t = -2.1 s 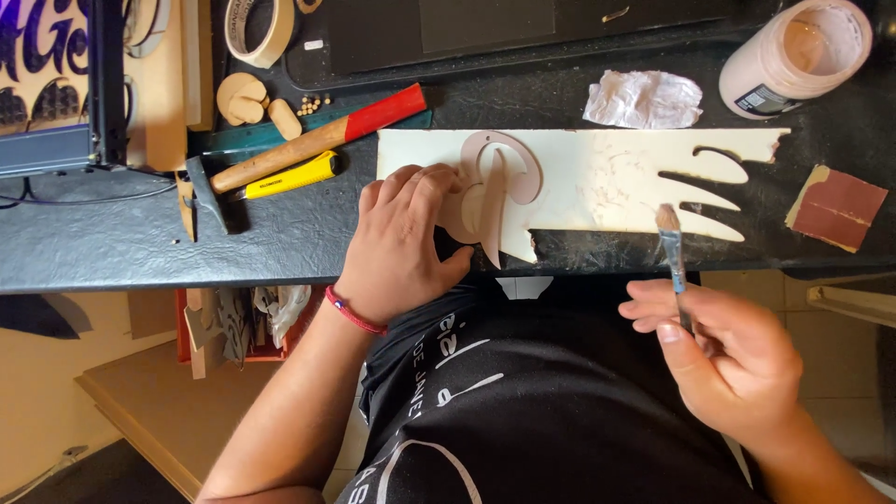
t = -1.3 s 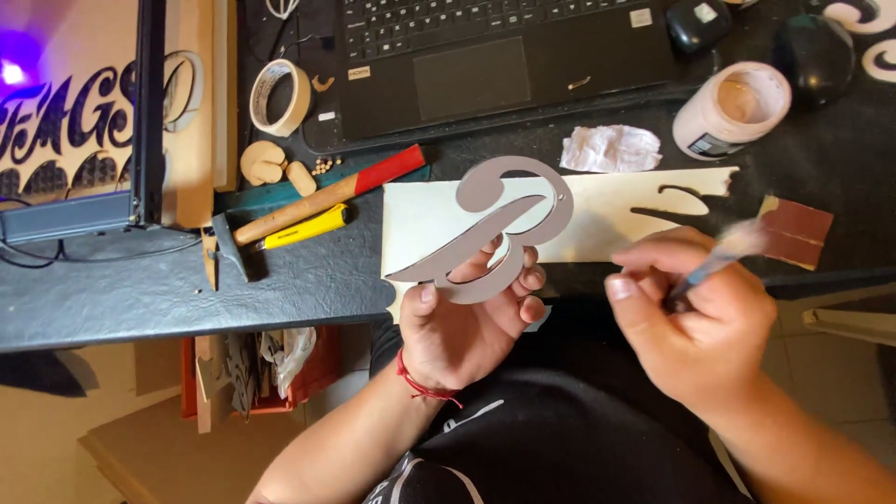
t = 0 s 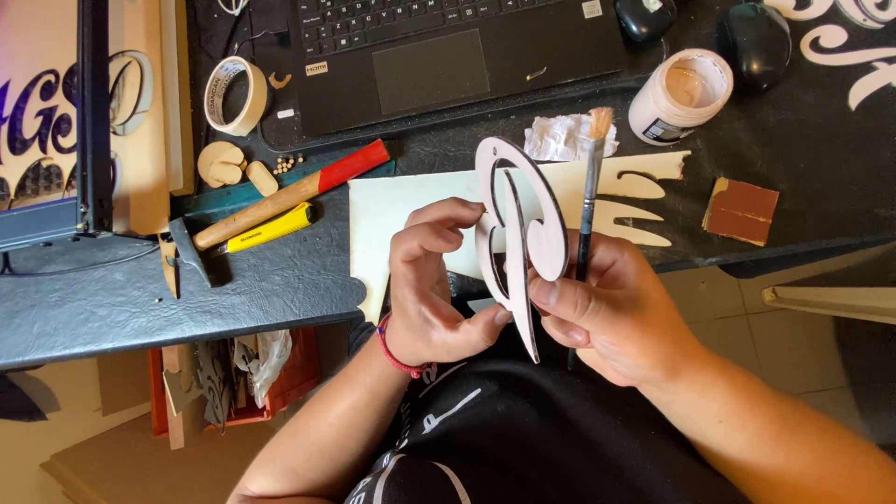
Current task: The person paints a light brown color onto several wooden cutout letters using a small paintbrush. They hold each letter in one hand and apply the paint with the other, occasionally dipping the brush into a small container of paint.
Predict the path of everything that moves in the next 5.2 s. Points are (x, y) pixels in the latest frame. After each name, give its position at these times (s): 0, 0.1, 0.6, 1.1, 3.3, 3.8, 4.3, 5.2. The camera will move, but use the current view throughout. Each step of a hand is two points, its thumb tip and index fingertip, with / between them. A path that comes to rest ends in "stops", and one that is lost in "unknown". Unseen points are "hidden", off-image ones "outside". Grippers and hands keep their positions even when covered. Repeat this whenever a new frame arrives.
small paintbrush: (587, 231) (590, 236) (596, 234) outside outside outside outside outside
wooden letter B: (518, 238) (522, 239) (543, 241) (831, 163) (799, 163) stops
wooden letter A: hidden hidden hidden (894, 63) (894, 63) outside outside outside
left hand: (506, 309)/(452, 246) (509, 310)/(457, 246) (524, 315)/(477, 251) (416, 258)/(396, 230) unknown
right hand: (536, 292)/(537, 277) (541, 295)/(545, 284) (550, 294)/(555, 288) (832, 221)/(845, 206) outside outside outside outside

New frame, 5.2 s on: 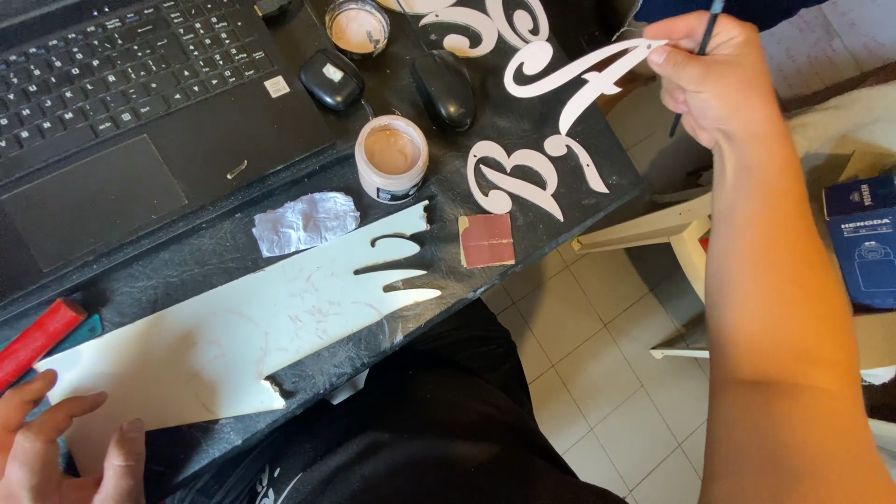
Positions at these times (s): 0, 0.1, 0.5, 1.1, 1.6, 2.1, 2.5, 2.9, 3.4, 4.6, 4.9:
small paintbrush: (707, 35) (737, 27) outside hidden hidden hidden (204, 268) (394, 138) (515, 129) (487, 81) (506, 95)
wooden letter A: (585, 74) (598, 71) (537, 174) outside outside outside (219, 482) (211, 336) (185, 329) (202, 354) (223, 343)
left hand: (132, 420)/(97, 396) (130, 418)/(94, 396) (114, 461)/(113, 442) outside outside outside outside (189, 439)/(236, 396) (145, 403)/(188, 364) (161, 410)/(187, 375) (179, 390)/(200, 373)
right hand: (651, 55)/(649, 38) (669, 49)/(668, 29) (687, 54)/(666, 4) (267, 457)/(176, 370) unknown

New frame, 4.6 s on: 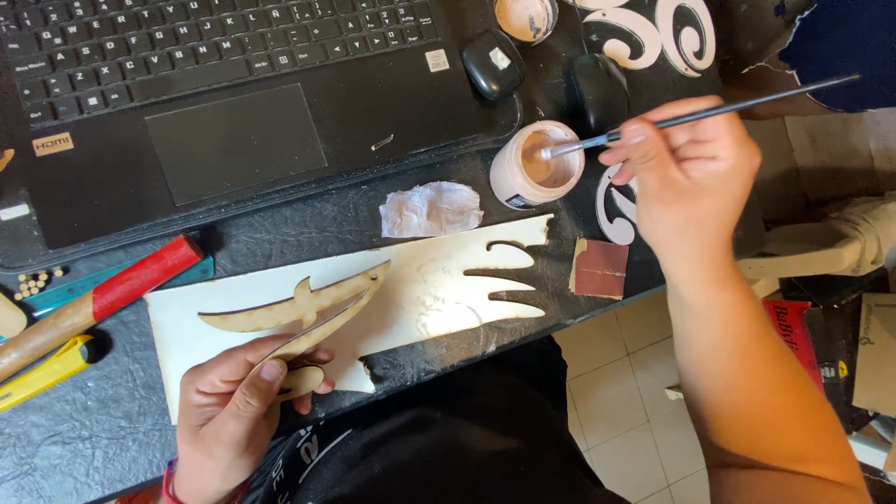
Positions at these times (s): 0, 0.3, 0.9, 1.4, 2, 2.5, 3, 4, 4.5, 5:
small paintbrush: (693, 116) (702, 133) (526, 314) (417, 330) (430, 351) (461, 346) (508, 375) (428, 357) (441, 395) (478, 419)
wooden letter A: (308, 316) (329, 312) (327, 327) (319, 335) (310, 337) (323, 333) (313, 363) (282, 388) (303, 371) (315, 374)
left hand: (275, 369)/(299, 338) (295, 353)/(311, 338) (282, 338)/(261, 288) (284, 360)/(270, 337) (282, 360)/(249, 320) (287, 351)/(252, 294) (269, 331)/(269, 340) (229, 363)/(208, 345) (330, 433)/(359, 443) (341, 418)/(375, 421)
right hand: (628, 118)/(643, 124) (698, 120)/(701, 130) (537, 319)/(536, 294) (360, 326)/(365, 314) (374, 342)/(377, 333) (407, 347)/(413, 332) (501, 393)/(523, 344) (375, 358)/(400, 340) (404, 404)/(424, 374) (407, 415)/(417, 402)

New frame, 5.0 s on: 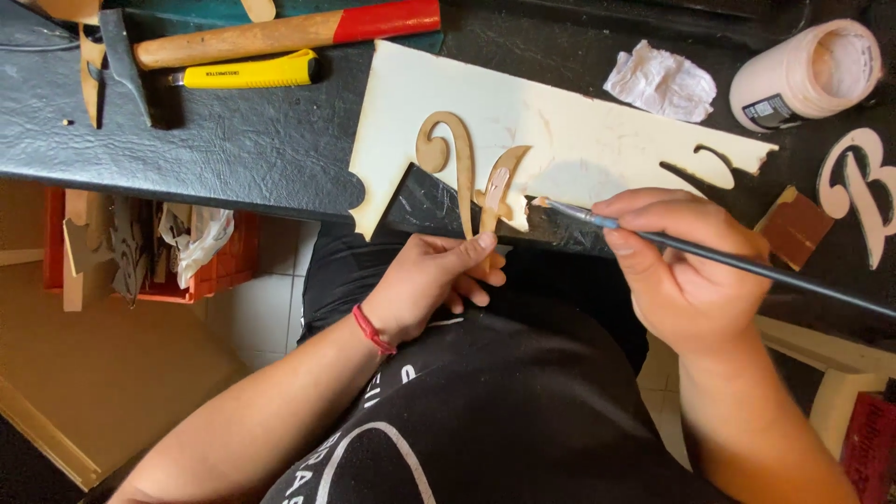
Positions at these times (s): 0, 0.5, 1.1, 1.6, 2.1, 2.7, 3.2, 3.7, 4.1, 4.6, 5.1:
small paintbrush: (700, 252) (698, 273) (732, 317) (725, 478) outside outside outside outside outside outside outside
wooden letter A: (479, 193) (489, 190) (486, 208) (472, 282) (472, 357) (496, 367) (498, 366) (499, 364) (495, 362) (489, 356) (489, 345)
left hand: (490, 240)/(504, 267) (493, 253)/(509, 264) (489, 283)/(508, 290) (477, 361)/(499, 361) (476, 442)/(499, 435) (493, 457)/(514, 451) (494, 457)/(511, 452) (491, 455)/(506, 454) (491, 453)/(508, 447) (488, 445)/(508, 441) (489, 440)/(505, 436)
right hand: (613, 227)/(628, 220) (598, 242)/(616, 234) (640, 268)/(676, 262) (644, 410)/(680, 406) outside outside outside outside outside outside outside

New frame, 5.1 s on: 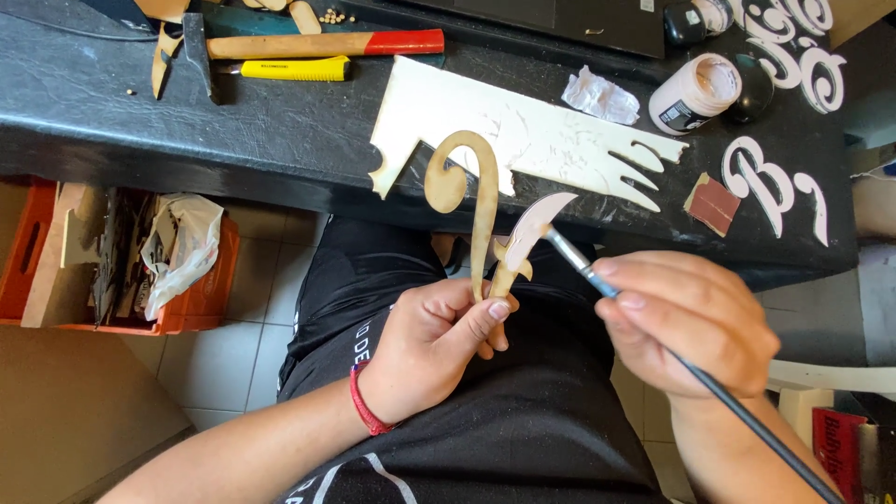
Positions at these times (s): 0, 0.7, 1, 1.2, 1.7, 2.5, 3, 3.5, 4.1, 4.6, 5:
small paintbrush: (679, 357) (649, 377) (681, 356) (633, 380) (697, 341) (641, 395) (663, 395) (665, 392) (650, 388) stops
right hand: (602, 310)/(622, 309) (574, 333)/(586, 321) (602, 302)/(624, 298) (564, 337)/(580, 329) (619, 302)/(640, 298) (579, 361)/(596, 353) (603, 360)/(621, 356) (606, 359)/(622, 354) (596, 356)/(607, 351) (597, 361)/(610, 352) (592, 355)/(605, 350)

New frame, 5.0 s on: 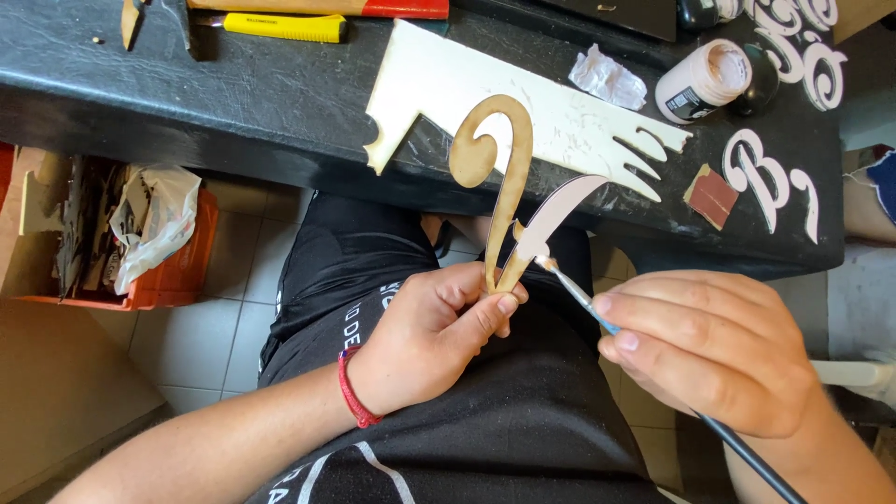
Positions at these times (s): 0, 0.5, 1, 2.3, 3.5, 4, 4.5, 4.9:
small paintbrush: (668, 384) (670, 393) (678, 376) (697, 360) (695, 333) (712, 351) (729, 325) (639, 313)
wooden letter A: (521, 210) (519, 209) (521, 211) (531, 211) (539, 218) (509, 211) (498, 204) (500, 194)
left hand: (511, 295)/(519, 314) (510, 295)/(515, 315) (511, 298)/(518, 313) (512, 300)/(496, 336) (511, 306)/(502, 339) (512, 302)/(515, 322) (513, 296)/(502, 334) (533, 299)/(521, 334)
right hand: (604, 344)/(622, 340) (607, 355)/(627, 349) (607, 333)/(629, 326) (614, 316)/(636, 314) (614, 295)/(635, 289) (637, 323)/(669, 315) (696, 304)/(721, 290) (558, 287)/(594, 262)

